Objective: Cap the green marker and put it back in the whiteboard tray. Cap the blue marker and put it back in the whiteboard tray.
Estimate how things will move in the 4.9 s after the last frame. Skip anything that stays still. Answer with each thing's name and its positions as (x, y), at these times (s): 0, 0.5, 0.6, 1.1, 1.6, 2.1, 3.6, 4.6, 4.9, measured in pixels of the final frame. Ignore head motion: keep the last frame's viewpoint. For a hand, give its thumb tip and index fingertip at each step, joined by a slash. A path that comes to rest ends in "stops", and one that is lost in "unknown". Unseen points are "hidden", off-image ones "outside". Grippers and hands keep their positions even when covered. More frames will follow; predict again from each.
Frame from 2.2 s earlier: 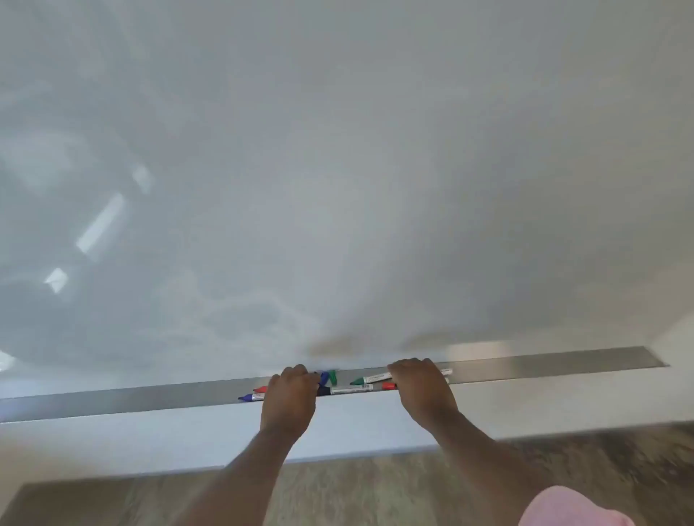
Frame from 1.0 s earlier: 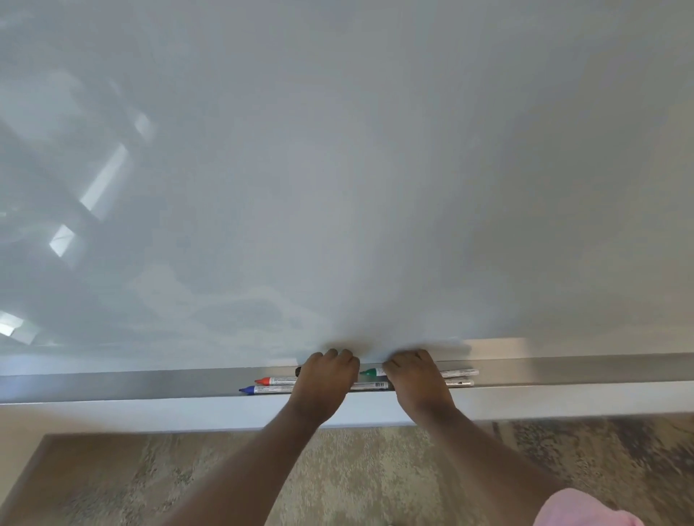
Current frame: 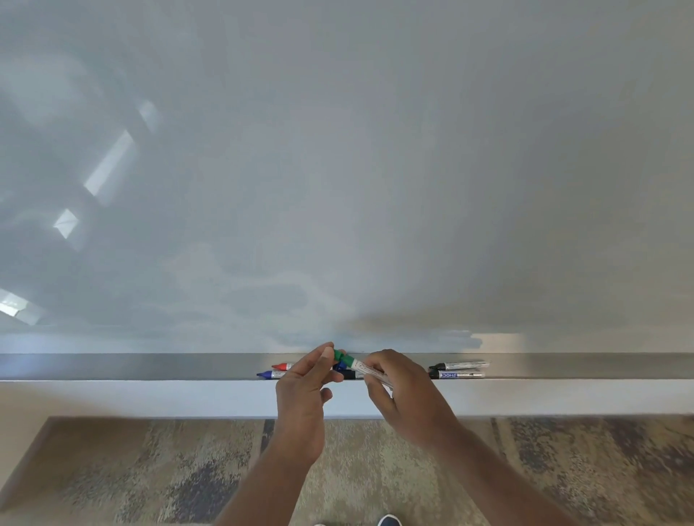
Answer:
green marker: (369, 371) (339, 369) (322, 370) (216, 369) (202, 375) (212, 375) stops
green marker cap: (338, 356) (320, 362) (304, 363) (196, 368) (183, 375) stops
blue marker: (276, 374) (276, 374) (276, 374) (276, 374) (276, 374) (276, 374) (407, 358) (391, 365) (377, 363)
blue marker cap: (340, 367) (340, 367) (340, 367) (340, 367) (340, 367) (340, 367) (351, 359) (334, 343) (338, 340)
left hand: (329, 352)/(334, 347) (309, 361)/(313, 355) (292, 361)/(295, 356) (183, 364)/(186, 364) (163, 399)/(176, 370) (165, 388)/(172, 362) (348, 359)/(347, 367) (330, 343)/(336, 332) (331, 340)/(335, 334)
right hand: (368, 376)/(364, 370) (339, 371)/(335, 372) (323, 373)/(318, 371) (246, 369)/(235, 376) (230, 375)/(217, 381) (277, 364)/(272, 375) (411, 367)/(411, 361) (395, 371)/(390, 366) (383, 371)/(375, 364)

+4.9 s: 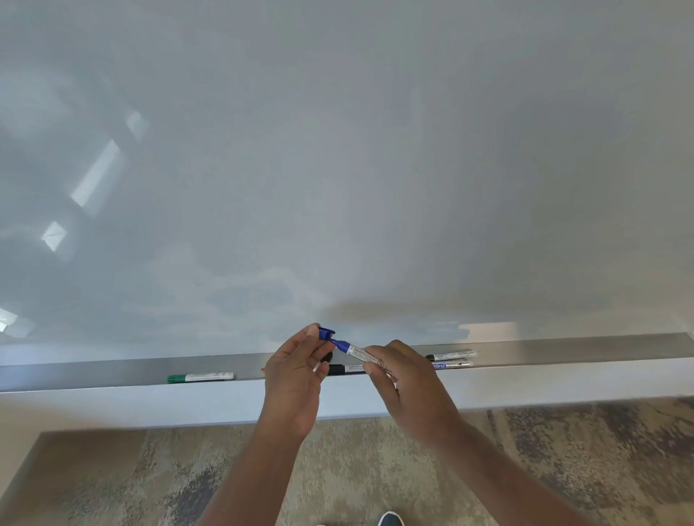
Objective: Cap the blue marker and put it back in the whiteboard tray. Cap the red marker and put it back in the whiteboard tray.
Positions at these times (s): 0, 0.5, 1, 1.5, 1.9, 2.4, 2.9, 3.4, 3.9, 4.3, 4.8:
blue marker: (363, 355) (353, 360) (334, 359) (276, 367) (199, 359) (185, 362) (189, 367) (207, 368) stops
blue marker cap: (325, 334) (332, 346) (325, 348) (265, 362) (189, 360) (175, 365) (175, 368) (181, 370) stops
red marker: (280, 367) (280, 367) (280, 367) (280, 367) (280, 367) (280, 367) (280, 367) (280, 370) (280, 372) (304, 350) (447, 336)
left hand: (317, 334)/(322, 328) (318, 340)/(323, 334) (310, 345)/(316, 340) (257, 364)/(257, 356) (180, 364)/(182, 360) (165, 367)/(171, 362) (153, 373)/(170, 363) (170, 364)/(182, 349) (202, 357)/(214, 345) (240, 350)/(251, 340) (397, 361)/(399, 350)
right hand: (368, 361)/(361, 355) (359, 364)/(354, 354) (350, 361)/(344, 357) (306, 365)/(296, 363) (247, 363)/(233, 367) (232, 368)/(214, 373) (231, 370)/(218, 373) (263, 362)/(261, 357) (302, 376)/(294, 372) (314, 358)/(305, 349) (445, 346)/(439, 335)

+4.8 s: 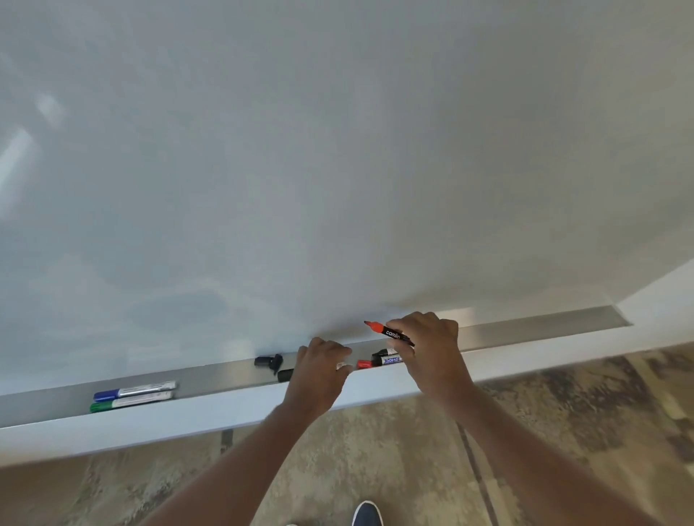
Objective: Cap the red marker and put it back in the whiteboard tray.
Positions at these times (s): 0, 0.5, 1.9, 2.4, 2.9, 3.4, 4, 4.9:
red marker: (394, 334) (424, 338) (344, 347) (326, 355) (268, 369) (203, 387) (195, 389) (193, 390)
red marker cap: (364, 364) (368, 364) (312, 338) (306, 346) (257, 366) (191, 391) (185, 392) (181, 392)
left hand: (349, 360)/(351, 349) (363, 362)/(367, 362) (300, 330)/(311, 329) (294, 345)/(297, 334) (242, 365)/(242, 359) (174, 408)/(179, 389) (178, 414)/(165, 385) (230, 371)/(244, 361)
right hand: (394, 342)/(389, 332) (423, 346)/(420, 334) (349, 355)/(339, 339) (330, 359)/(325, 346) (286, 368)/(275, 356) (239, 383)/(225, 393) (235, 391)/(215, 395) (322, 362)/(315, 362)

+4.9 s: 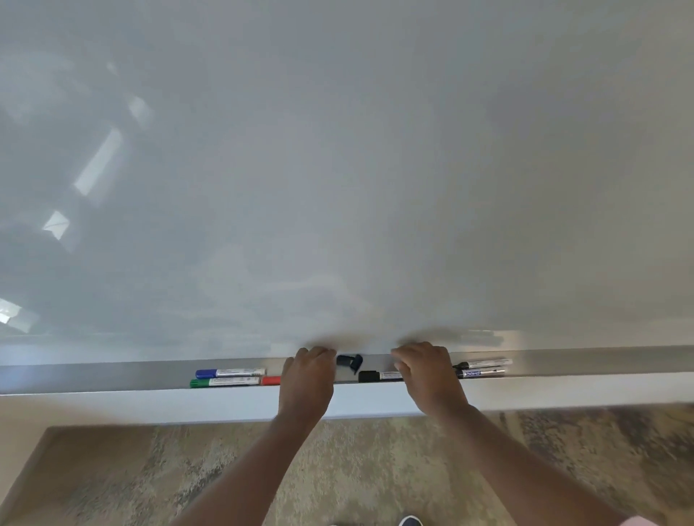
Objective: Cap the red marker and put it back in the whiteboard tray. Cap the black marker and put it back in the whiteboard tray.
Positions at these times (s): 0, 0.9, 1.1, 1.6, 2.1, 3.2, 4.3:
black marker with white barrel: (390, 375) (396, 377) (398, 377) (397, 357) (393, 359) (324, 361) (297, 370)
black marker cap: (369, 376) (374, 376) (378, 378) (375, 349) (350, 346) (301, 363) (273, 371)
left hand: (319, 366)/(331, 358) (337, 370)/(346, 366) (347, 367)/(353, 361) (365, 349)/(374, 343) (345, 346)/(348, 341) (289, 366)/(292, 364) (249, 369)/(262, 375)
right hand: (407, 368)/(400, 367) (418, 380)/(404, 375) (419, 376)/(409, 376) (409, 364)/(405, 362) (406, 367)/(401, 363) (346, 359)/(329, 358) (342, 370)/(324, 363)

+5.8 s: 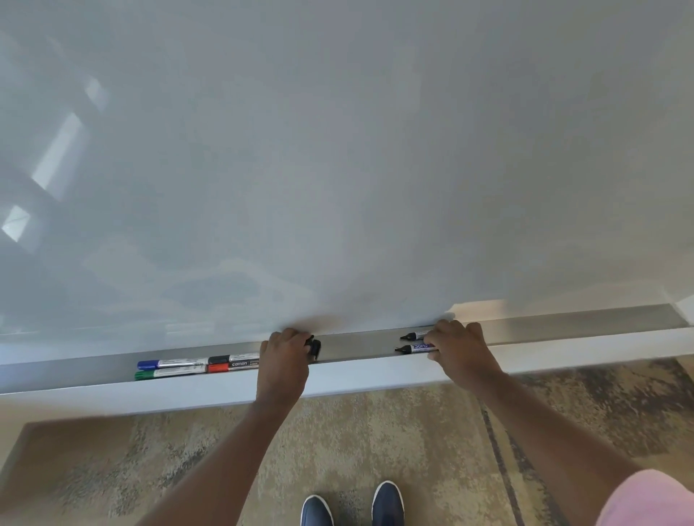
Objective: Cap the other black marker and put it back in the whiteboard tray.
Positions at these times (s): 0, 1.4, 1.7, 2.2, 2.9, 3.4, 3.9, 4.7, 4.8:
black marker with blue label: (424, 347) (356, 342) (354, 340) (353, 329) (360, 340) (340, 347) (312, 358) (322, 356) (322, 356)
black marker cap: (314, 348) (332, 342) (329, 341) (328, 332) (339, 342) (318, 349) (288, 361) hidden hidden
black marker cap: (308, 339) hidden hidden hidden hidden (277, 333) (254, 341) (297, 335) (301, 334)
left hand: (297, 352)/(306, 342) (318, 339)/(324, 337) (316, 335)/(321, 338) (316, 328)/(321, 332) (316, 353)/(312, 357) (274, 334)/(275, 330) (238, 342)/(245, 335) (285, 336)/(291, 331) (287, 335)/(293, 332)
right hand: (434, 355)/(431, 349) (366, 348)/(358, 341) (363, 345)/(353, 340) (359, 332)/(352, 327) (379, 349)/(373, 348) (359, 353)/(352, 355) (340, 361)/(323, 363) (425, 356)/(424, 343) (433, 357)/(429, 343)

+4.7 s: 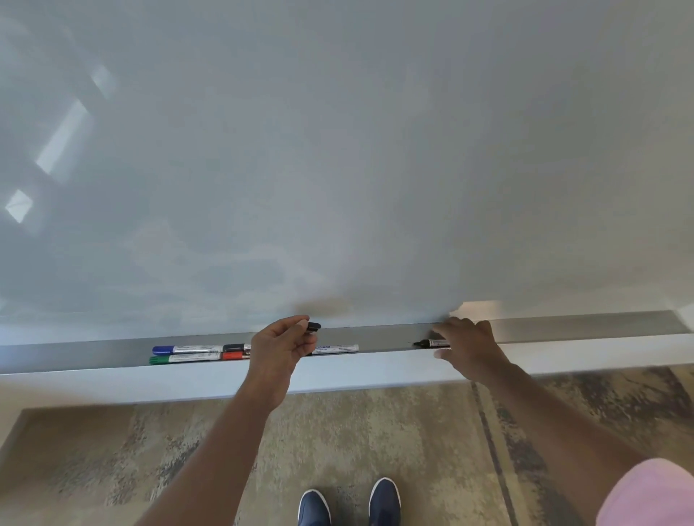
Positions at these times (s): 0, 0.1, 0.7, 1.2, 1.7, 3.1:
black marker with pale barrel: (440, 343) (441, 342) (393, 321) (375, 326) (367, 329) (333, 342)
black marker cap: (312, 326) (316, 326) (327, 320) (339, 323) (348, 327) (313, 343)
left hand: (303, 325)/(309, 321) (305, 324)/(311, 321) (316, 317)/(324, 317) (328, 320)/(337, 320) (335, 324)/(340, 323) (280, 351)/(294, 357)
right hand: (437, 351)/(435, 339) (444, 352)/(440, 339) (402, 328)/(401, 324) (385, 334)/(381, 329) (377, 336)/(371, 332) (354, 345)/(338, 342)

